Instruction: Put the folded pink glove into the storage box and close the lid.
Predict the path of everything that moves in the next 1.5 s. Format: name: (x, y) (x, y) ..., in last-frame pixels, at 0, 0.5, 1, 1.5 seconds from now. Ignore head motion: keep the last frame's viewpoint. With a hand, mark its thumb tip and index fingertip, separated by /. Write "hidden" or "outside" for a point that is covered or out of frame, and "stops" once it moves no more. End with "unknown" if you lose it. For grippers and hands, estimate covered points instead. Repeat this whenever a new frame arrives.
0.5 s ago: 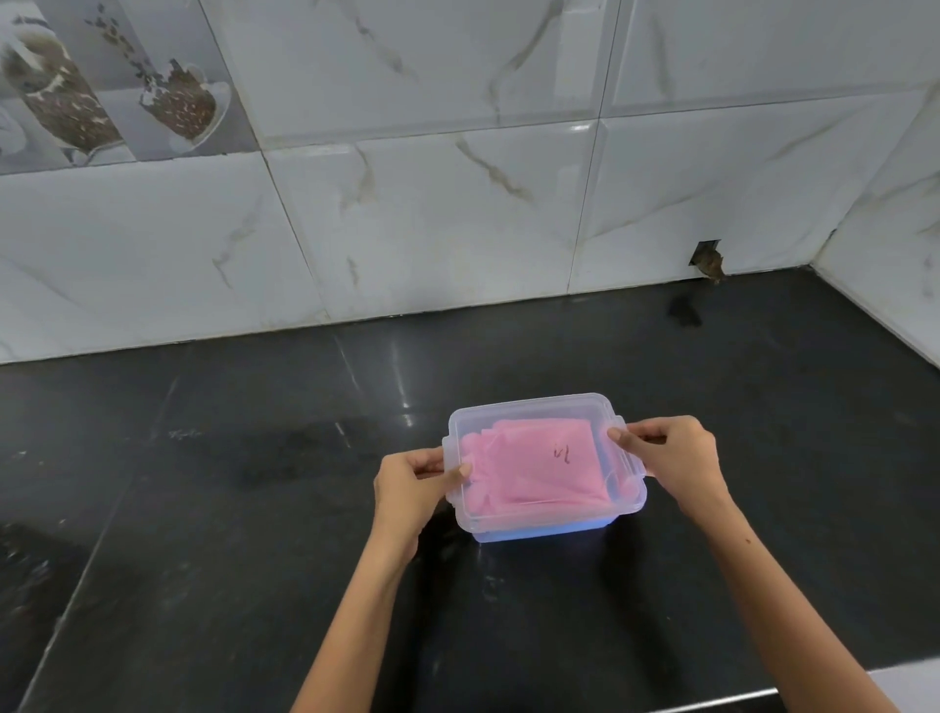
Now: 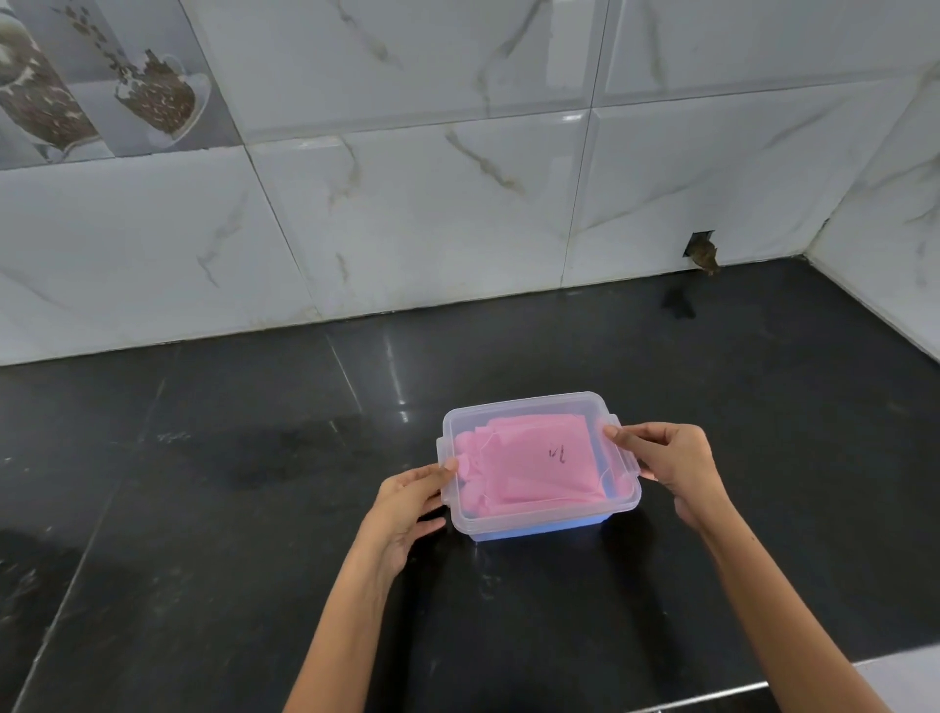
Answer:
left hand: (462, 466)/(457, 471) (451, 459)/(448, 441) (447, 465)/(424, 428) (442, 466)/(418, 429)
right hand: (605, 429)/(608, 432) (607, 429)/(609, 430) (610, 424)/(616, 442) (617, 449)/(611, 411)

